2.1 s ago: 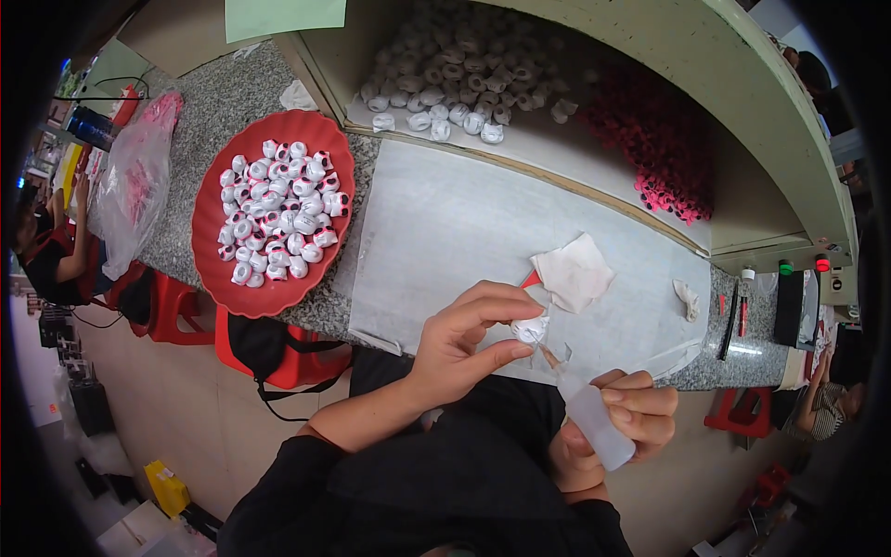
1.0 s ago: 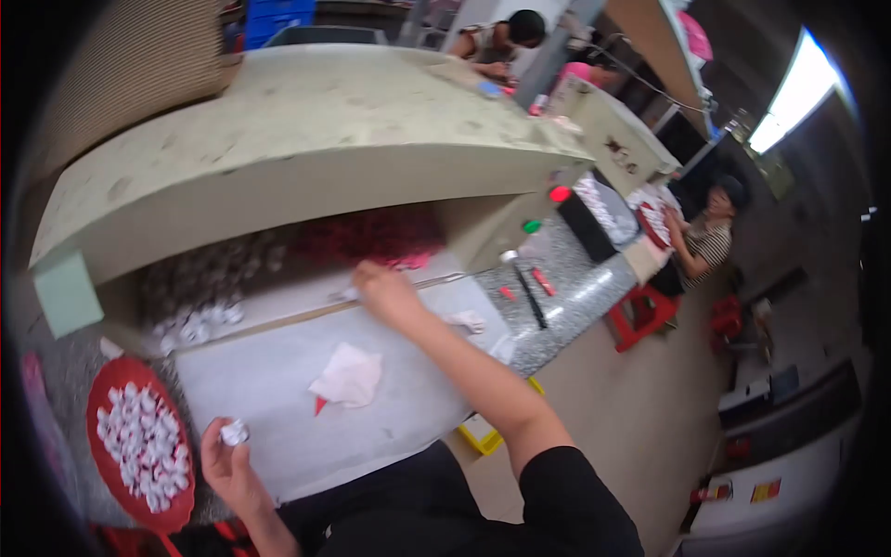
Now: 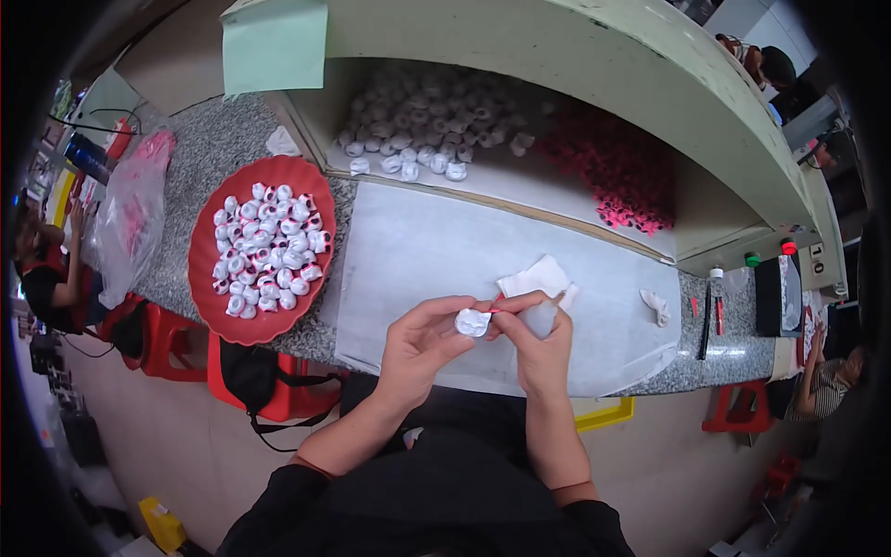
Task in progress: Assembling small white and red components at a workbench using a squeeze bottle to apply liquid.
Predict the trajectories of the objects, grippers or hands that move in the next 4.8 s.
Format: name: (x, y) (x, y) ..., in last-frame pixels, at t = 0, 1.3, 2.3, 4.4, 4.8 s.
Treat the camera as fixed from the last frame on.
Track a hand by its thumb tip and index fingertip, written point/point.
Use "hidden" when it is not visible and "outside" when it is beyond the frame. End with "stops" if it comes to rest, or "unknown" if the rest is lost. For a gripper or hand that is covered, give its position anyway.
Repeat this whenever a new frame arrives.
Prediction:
translucent squeeze bottle: (540, 319) (526, 348) (527, 343) (585, 343) (603, 351)
white plastic toy head: (472, 323) (483, 347) (485, 335) hidden hidden
pink miniature sunglasses: (494, 311) (486, 357) (479, 344) hidden hidden
white plastic toy head: hidden hidden hidden (507, 247) (480, 317)
left hand: (473, 343)/(470, 301) (473, 358)/(475, 337) (470, 353)/(478, 324) (496, 241)/(508, 232) (476, 337)/(478, 303)
right hand: (505, 317)/(509, 310) (481, 362)/(490, 337) (485, 350)/(491, 320) (579, 358)/(582, 311) (604, 362)/(618, 337)

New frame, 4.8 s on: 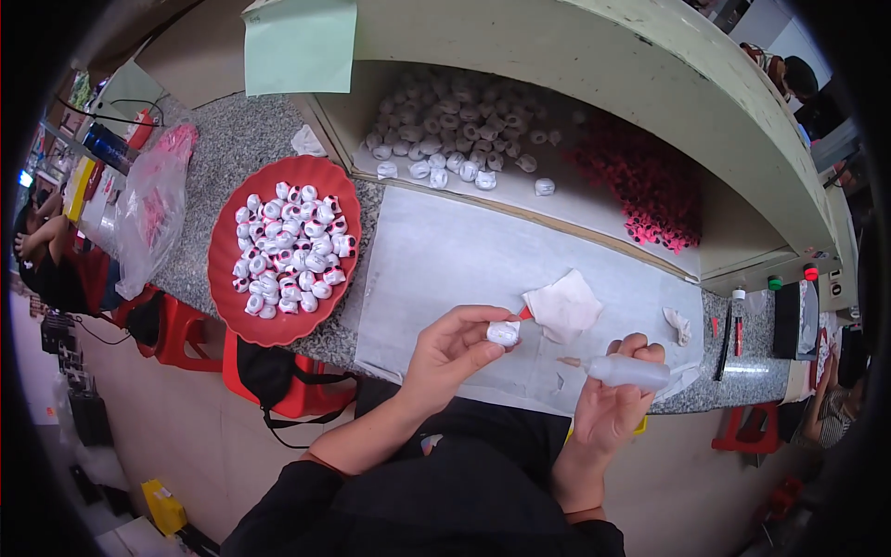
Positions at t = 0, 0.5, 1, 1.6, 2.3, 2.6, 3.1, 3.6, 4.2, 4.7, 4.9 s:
translucent squeeze bottle: (624, 372) (563, 396) (546, 408) (545, 410) (550, 411) (543, 410) (543, 413) (546, 408) (653, 277) (637, 223) (643, 226)
white plastic toy head: (503, 333) (483, 324) (486, 329) (482, 332) (485, 335) (486, 335) (486, 334) (486, 333) (451, 311) stops
left hand: (498, 353)/(502, 319) (481, 345)/(485, 311) (480, 350)/(483, 303) (477, 354)/(481, 307) (481, 356)/(485, 309) (483, 357)/(487, 314) unknown
right hand: (624, 385)/(639, 358) (527, 413)/(588, 393) (509, 423)/(566, 405) (509, 423)/(564, 407) (511, 427)/(568, 408) (507, 428)/(562, 407) (505, 426)/(559, 412) (509, 423)/(563, 402) (632, 276)/(647, 257) (632, 233)/(640, 229) (633, 238)/(639, 232)

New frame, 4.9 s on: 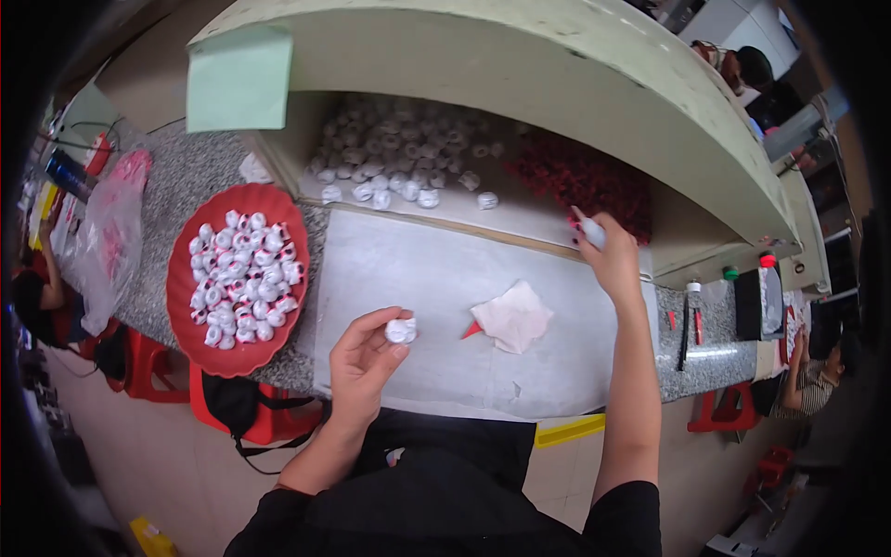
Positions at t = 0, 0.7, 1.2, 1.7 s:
translucent squeeze bottle: (592, 231) (485, 360) (473, 372) (480, 374)
white plastic toy head: (401, 330) (423, 350) (424, 357) (433, 373)
pink miniature sunglasses: hidden (424, 362) (425, 369) (437, 381)
left hand: (408, 351)/(400, 313) (418, 370)/(420, 341) (416, 379)/(420, 349) (425, 383)/(426, 367)
right hand: (583, 243)/(588, 237) (440, 366)/(445, 358) (433, 377)/(444, 348) (434, 386)/(439, 364)

